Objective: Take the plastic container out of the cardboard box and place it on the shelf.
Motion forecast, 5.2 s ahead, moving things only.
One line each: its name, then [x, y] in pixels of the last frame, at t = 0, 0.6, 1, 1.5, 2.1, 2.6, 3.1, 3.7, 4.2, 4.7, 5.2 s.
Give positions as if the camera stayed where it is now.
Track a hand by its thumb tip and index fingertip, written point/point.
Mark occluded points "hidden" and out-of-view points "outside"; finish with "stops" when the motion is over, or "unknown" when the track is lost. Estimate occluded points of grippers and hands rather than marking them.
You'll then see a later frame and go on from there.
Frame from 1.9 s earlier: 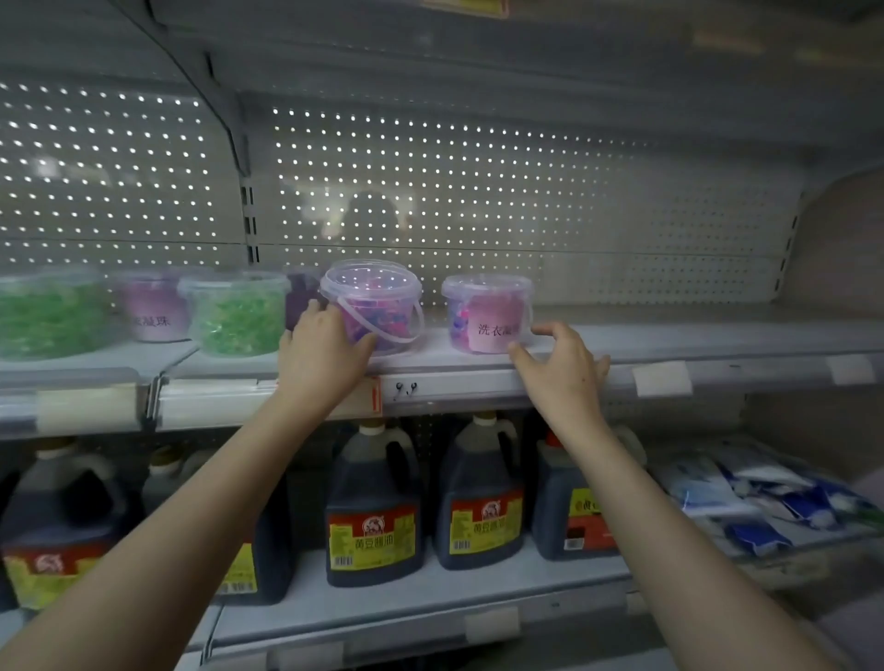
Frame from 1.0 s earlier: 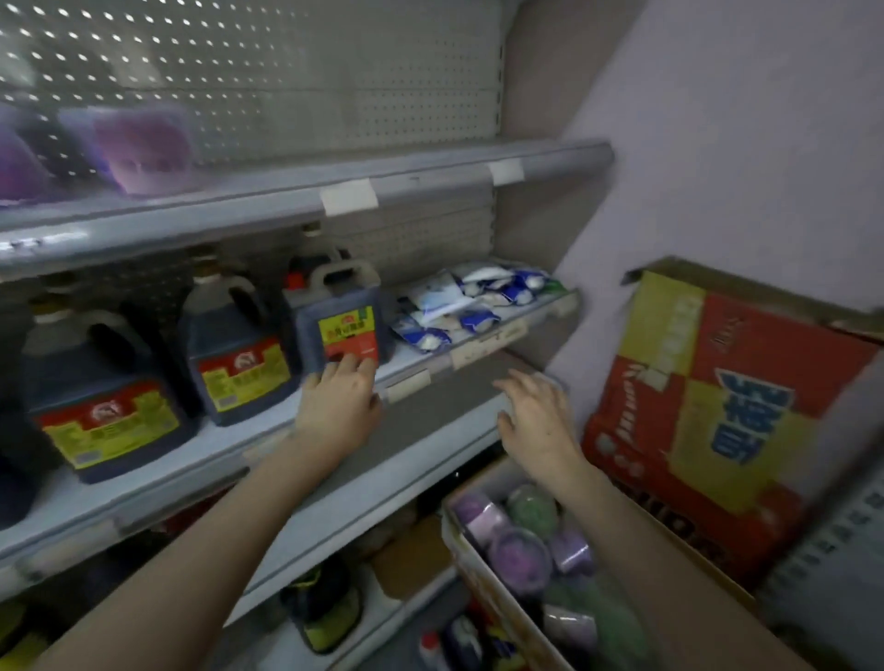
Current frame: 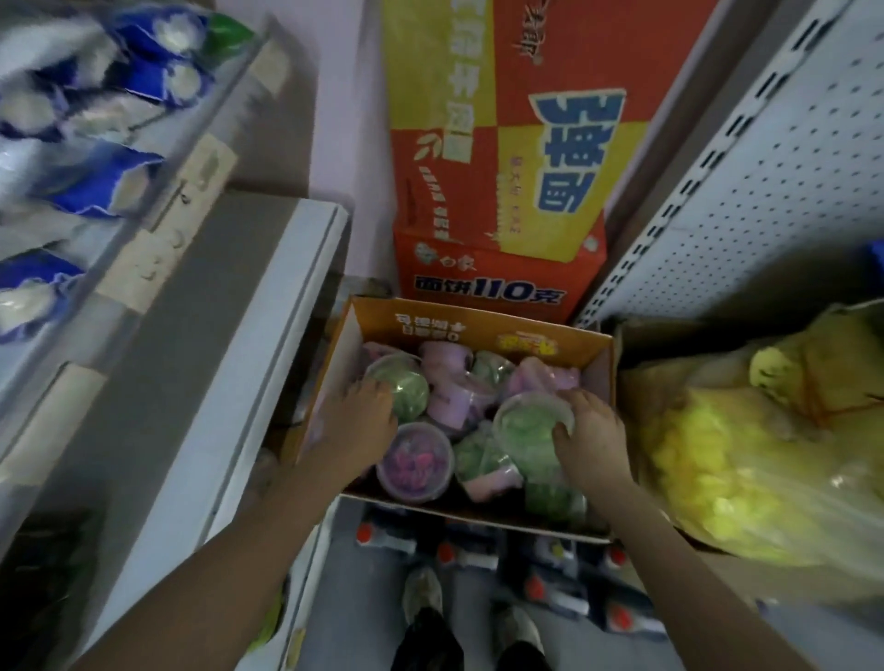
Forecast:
tub of purple pods: [454, 403] [463, 390] [468, 391] [467, 363] [364, 296] hidden hidden hidden hidden hidden hidden
tub of green pods: [533, 430] [534, 429] [531, 426] [543, 404] [582, 323] [121, 45] hidden hidden hidden hidden hidden
left hand: [395, 406]/[391, 392] [467, 412]/[442, 378] [480, 417]/[448, 369] [480, 391]/[450, 344] [407, 339]/[307, 274] unknown
right hand: [559, 428]/[557, 397] [527, 462]/[569, 407] [512, 457]/[565, 399] [522, 435]/[580, 382] [556, 362]/[623, 270] [12, 220]/outside unknown

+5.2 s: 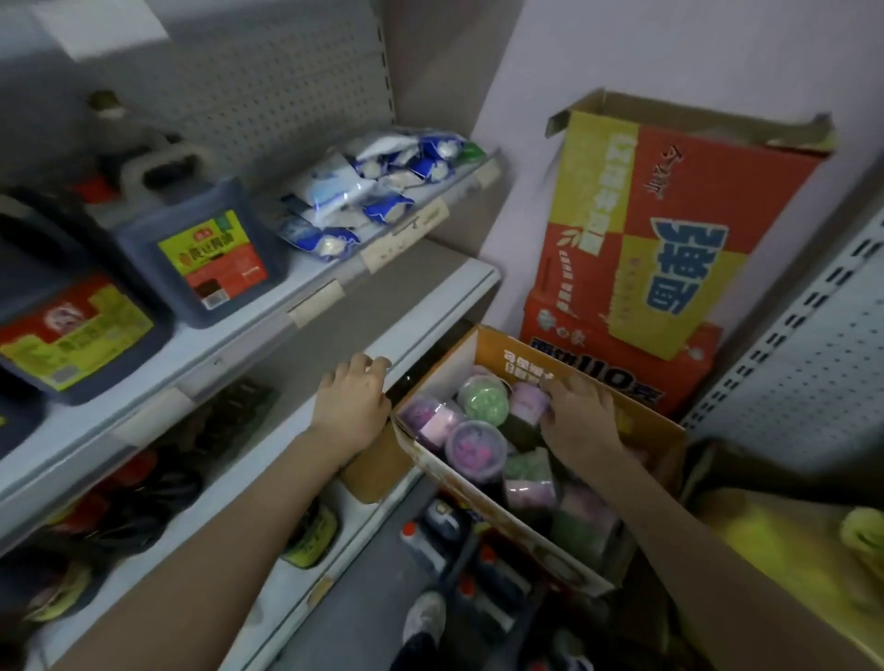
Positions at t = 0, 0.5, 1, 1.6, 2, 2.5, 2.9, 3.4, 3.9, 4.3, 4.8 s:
tub of purple pods: [431, 419] [431, 419] [440, 419] [440, 417] [442, 411] [445, 413] [426, 344] [302, 214] outside outside outside
tub of purple pods: [477, 451] [477, 451] [477, 451] [475, 447] [480, 444] [505, 413] [514, 350] [490, 217] outside outside outside
left hand: [382, 390]/[385, 357] [422, 409]/[425, 395] [442, 427]/[432, 398] [446, 436]/[432, 399] [448, 433]/[438, 398] [461, 418]/[444, 390] [441, 348]/[417, 323] [326, 215]/[263, 168] outside unknown
right hand: [544, 409]/[540, 379] [527, 449]/[533, 423] [495, 479]/[510, 429] [470, 477]/[477, 421] [474, 472]/[487, 425] [490, 428]/[518, 405] [502, 355]/[527, 336] [481, 223]/[507, 180] outside outside outside

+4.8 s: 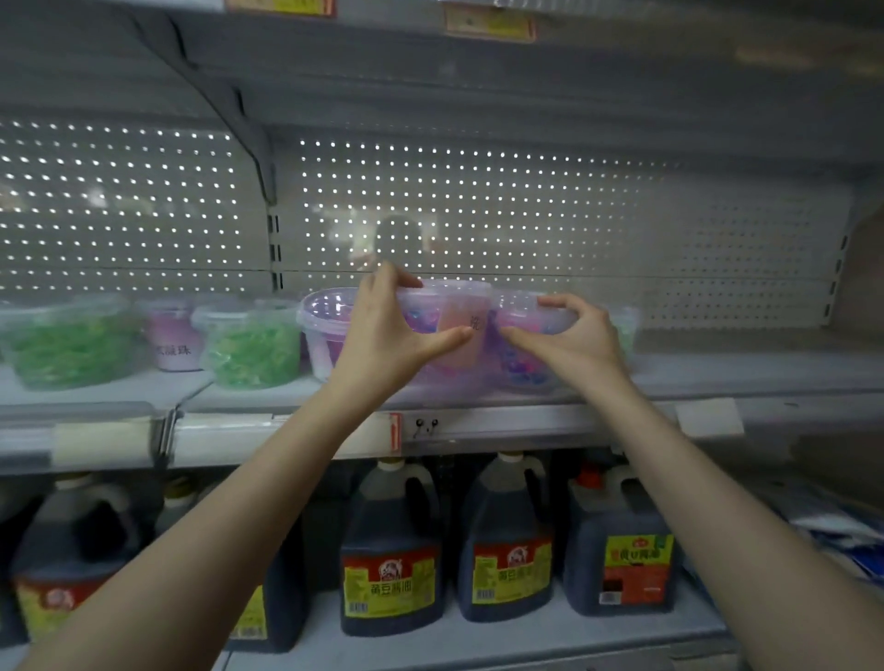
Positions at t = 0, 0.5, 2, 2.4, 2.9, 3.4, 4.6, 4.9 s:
left hand: [466, 331]/[419, 291] [479, 342]/[443, 304] outside outside outside outside outside outside
right hand: [502, 327]/[534, 302] [548, 338]/[576, 298] outside outside outside outside outside outside

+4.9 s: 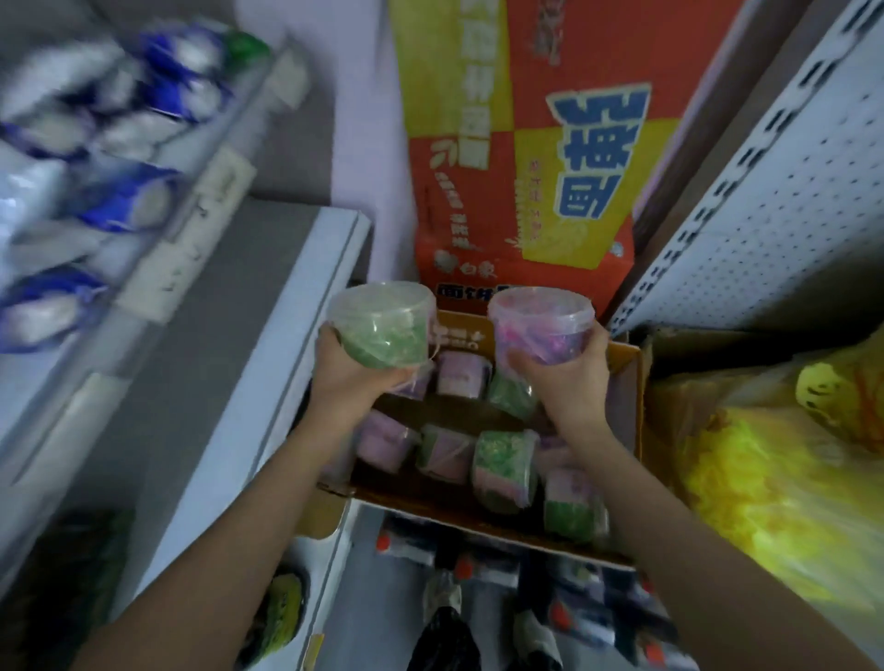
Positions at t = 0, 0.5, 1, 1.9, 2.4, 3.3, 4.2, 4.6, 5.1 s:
tub of purple pods: [540, 328] [341, 184] hidden hidden hidden hidden hidden hidden hidden
left hand: [429, 365]/[391, 320] outside unknown
right hand: [511, 352]/[579, 315] [290, 316]/[410, 96] unknown

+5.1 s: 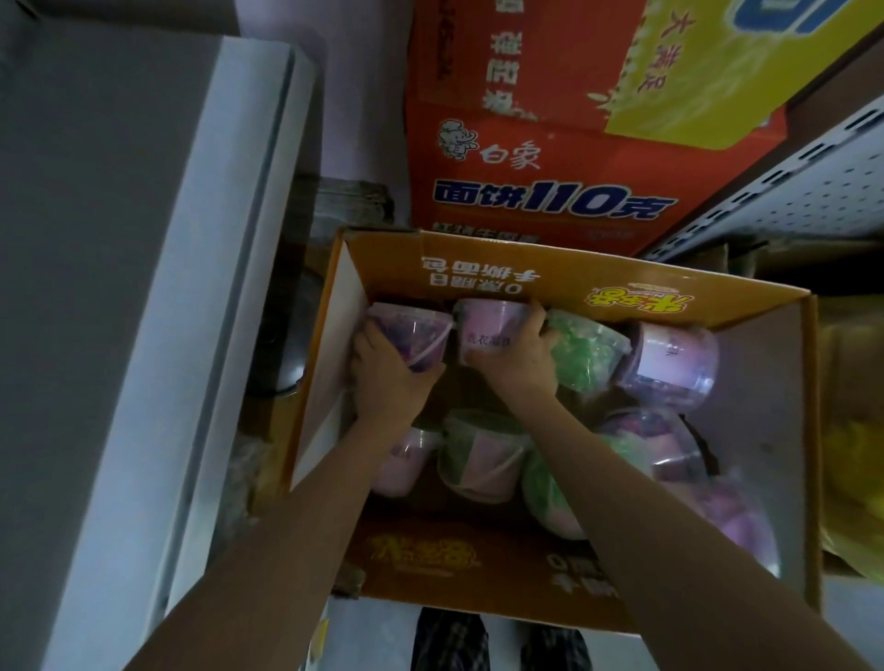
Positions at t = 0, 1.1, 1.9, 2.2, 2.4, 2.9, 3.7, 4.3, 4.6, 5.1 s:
tub of purple pods with handle: [409, 336] [393, 358] hidden hidden hidden hidden hidden hidden hidden hidden
pink-labelled tub of green pods: [492, 332] [687, 365] hidden hidden hidden hidden hidden hidden hidden hidden
left hand: [444, 364]/[370, 313] [506, 426]/[340, 321] unknown
right hand: [466, 353]/[531, 302] [624, 407]/[756, 303] unknown

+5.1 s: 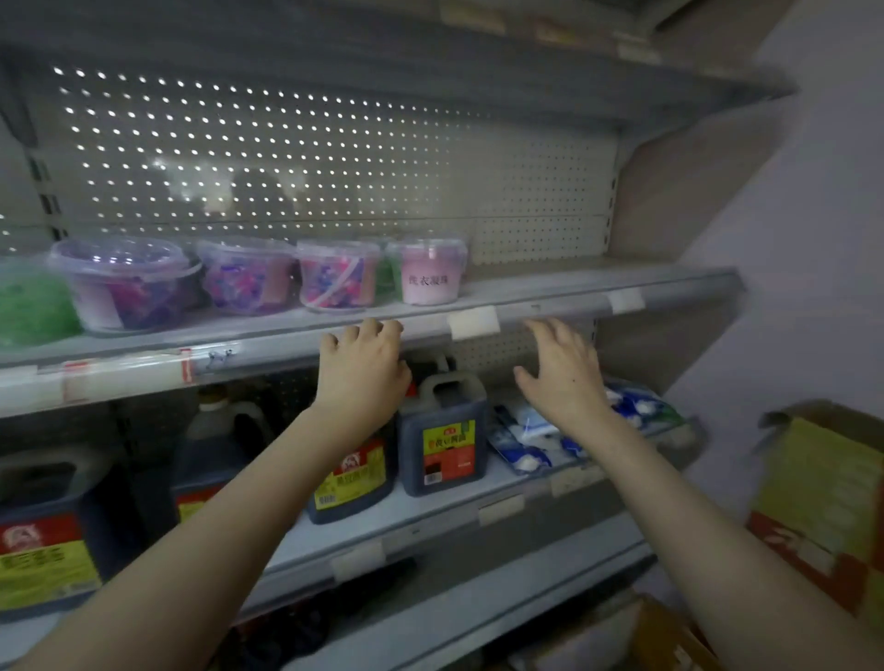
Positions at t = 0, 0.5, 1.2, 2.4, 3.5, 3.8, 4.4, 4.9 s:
left hand: [399, 356]/[392, 325] [557, 506]/[558, 471] [681, 637]/[687, 628] outside outside outside outside outside/[636, 651]
right hand: [516, 361]/[527, 314] [719, 558]/[714, 500] outside outside outside outside outside outside

